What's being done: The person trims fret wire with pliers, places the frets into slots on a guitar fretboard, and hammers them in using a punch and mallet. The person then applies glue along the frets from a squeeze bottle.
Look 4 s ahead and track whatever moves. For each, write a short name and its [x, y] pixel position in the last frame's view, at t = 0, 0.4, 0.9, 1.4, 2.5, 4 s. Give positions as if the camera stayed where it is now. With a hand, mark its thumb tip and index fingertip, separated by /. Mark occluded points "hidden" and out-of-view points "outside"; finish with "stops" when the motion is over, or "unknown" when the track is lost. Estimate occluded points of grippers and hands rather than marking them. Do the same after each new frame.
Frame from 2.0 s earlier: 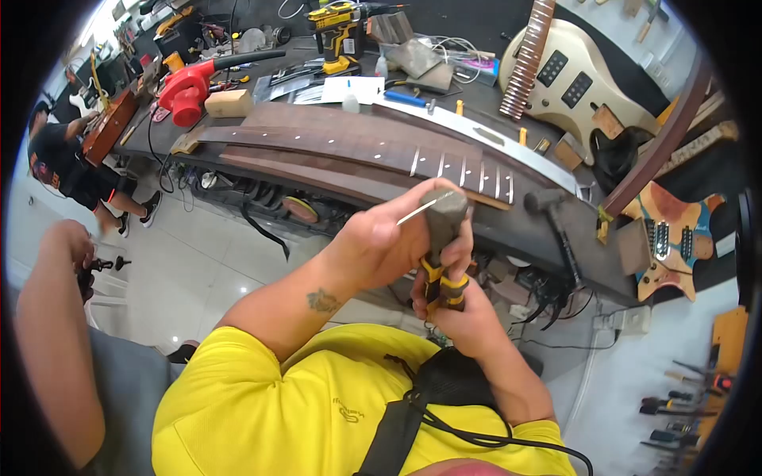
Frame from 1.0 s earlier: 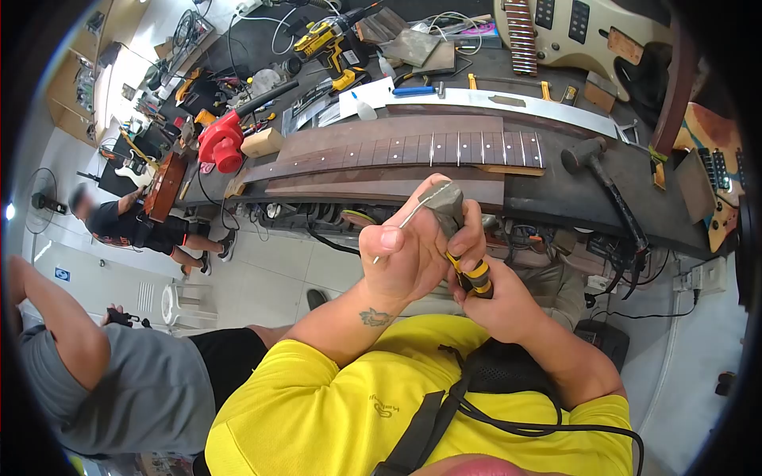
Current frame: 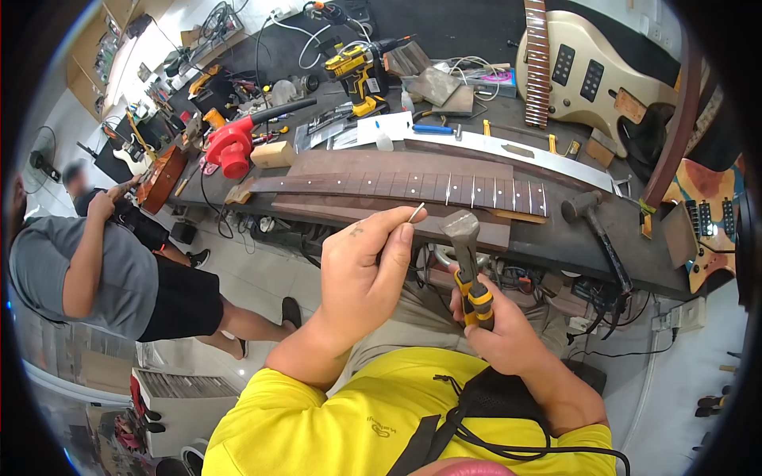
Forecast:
yellow and black handled pliers: [468, 268] [464, 271] [460, 278] [457, 276] [463, 235] [550, 211]
short silver fret wire: [414, 215] [423, 240] [423, 245] [419, 242] [423, 208] [542, 166]
left hand: [406, 225]/[412, 211] [410, 248]/[422, 239] [403, 254]/[415, 243] [403, 254]/[418, 238] [380, 215]/[473, 166] [546, 151]/[547, 161]
right hand: [468, 332]/[453, 272] [467, 330]/[455, 264] [467, 336]/[449, 277] [471, 326]/[457, 285] [462, 310]/[446, 282] [555, 253]/[553, 203]

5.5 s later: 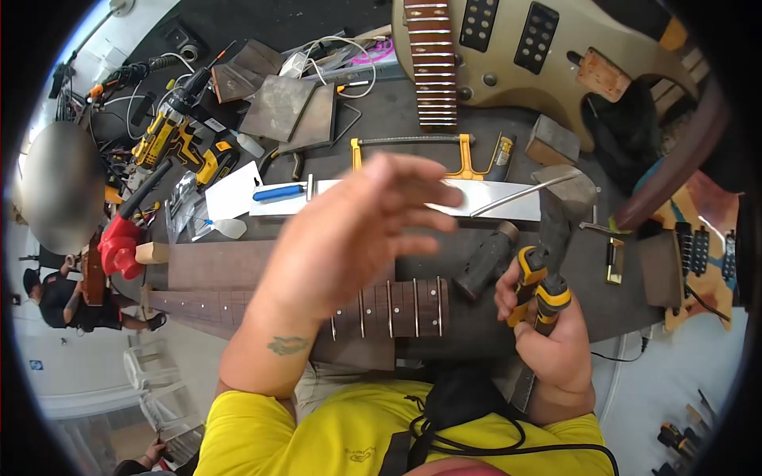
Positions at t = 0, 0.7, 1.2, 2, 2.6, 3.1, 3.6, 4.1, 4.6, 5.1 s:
yellow and black handled pliers: [550, 248] [358, 407] [360, 436] [377, 430] [651, 300] [600, 284] [597, 289] stops
short silver fret wire: [524, 192] [232, 451] outside hidden hidden hidden hidden hidden hidden hidden
left hand: [364, 144]/[439, 168] outside outside outside [259, 278]/[265, 270] [248, 353]/[246, 329] [255, 456]/[257, 455] unknown
right hand: [521, 323]/[510, 277] outside/[308, 463] outside outside [612, 377]/[643, 346] [613, 331]/[634, 309] [520, 395]/[524, 389] [506, 387]/[510, 380] unknown

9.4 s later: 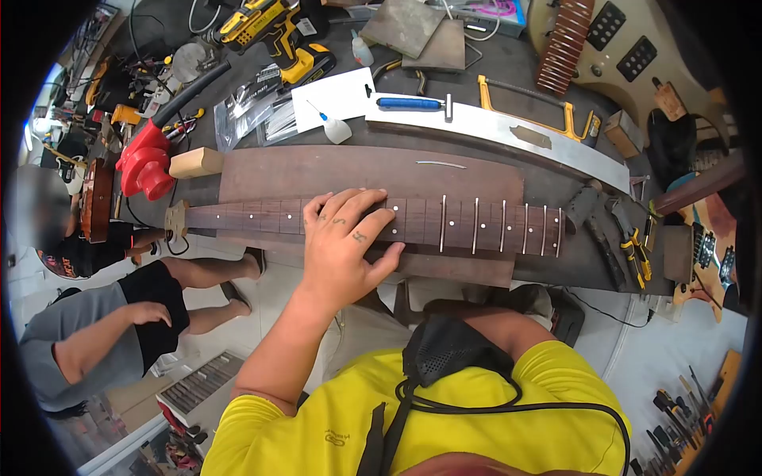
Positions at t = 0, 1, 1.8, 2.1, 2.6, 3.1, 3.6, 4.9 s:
short silver fret wire: [441, 163] [410, 223] [419, 329] [439, 267] [410, 218] [406, 218] [406, 219] [437, 227]
left hand: [390, 244]/[389, 213] [411, 222]/[413, 209] [414, 327]/[421, 322] [413, 322]/[428, 316] [442, 321]/[449, 318] [443, 307]/[446, 301] [438, 312]/[443, 304] [359, 237]/[376, 225]
right hand: [428, 328]/[427, 309] [496, 344]/[493, 320] [422, 355]/[415, 313] [440, 291]/[439, 244] [410, 245]/[409, 191] [406, 246]/[396, 194] [407, 243]/[391, 194] [434, 251]/[443, 203]

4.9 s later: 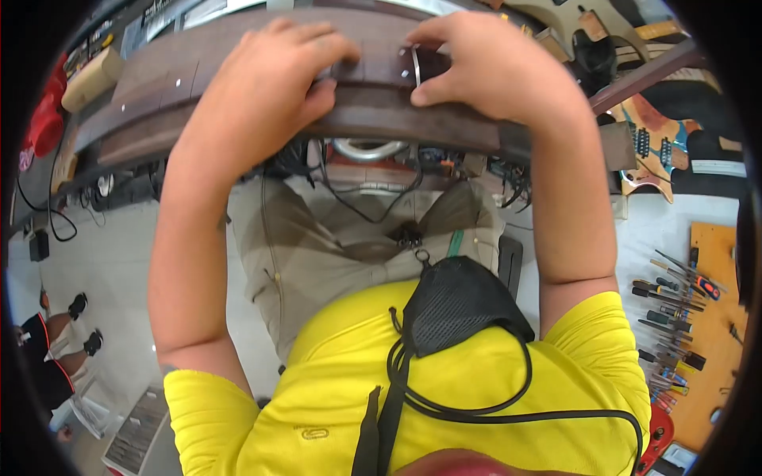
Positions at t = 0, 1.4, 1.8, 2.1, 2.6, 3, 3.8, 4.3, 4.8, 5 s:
short silver fret wire: [416, 68] [499, 113] [498, 102] [501, 104] [487, 95] [483, 95] [483, 98] [482, 95] [498, 117] [496, 126]
black mallet: [579, 130] [579, 130] [579, 130] [566, 111] [584, 114] [587, 84] [564, 72] hidden hidden hidden
left hand: [314, 78]/[348, 48] [461, 110]/[489, 89] [470, 116]/[503, 100] [463, 113]/[497, 98] [445, 105]/[482, 90] [448, 108]/[475, 89] [448, 106]/[455, 73] [447, 78]/[454, 55] [486, 112]/[497, 118] [490, 118]/[509, 132]
right hand: [423, 84]/[421, 42] [504, 133]/[500, 80] [502, 136]/[504, 82] [589, 142]/[588, 127] [597, 133]/[598, 126] [598, 122]/[600, 118] [492, 128]/[498, 79] [499, 120]/[501, 72] [497, 167]/[523, 80] [490, 174]/[511, 74]

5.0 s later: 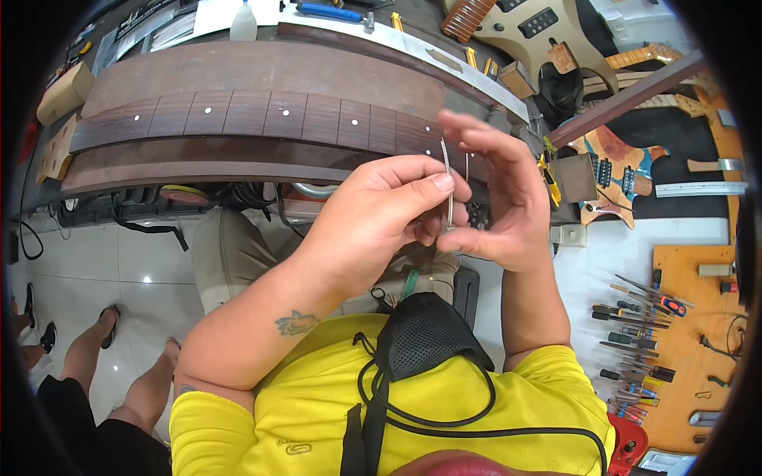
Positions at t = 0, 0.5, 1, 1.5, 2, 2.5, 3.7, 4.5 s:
short silver fret wire: [449, 184] [442, 180] [442, 148] [435, 146] [434, 146] [434, 146] [435, 144] [437, 138]
left hand: [443, 176]/[463, 189] [433, 169]/[454, 184] [410, 255]/[421, 259] [395, 245]/[409, 250] [390, 244]/[406, 248] [388, 242]/[405, 246] [404, 277]/[412, 257] [390, 154]/[431, 135]
right hand: [440, 234]/[470, 129] [441, 218]/[448, 130] [449, 172]/[444, 115] [444, 169]/[434, 112] [444, 169]/[433, 113] [446, 170]/[434, 111] [444, 168]/[432, 109] [451, 150]/[452, 121]

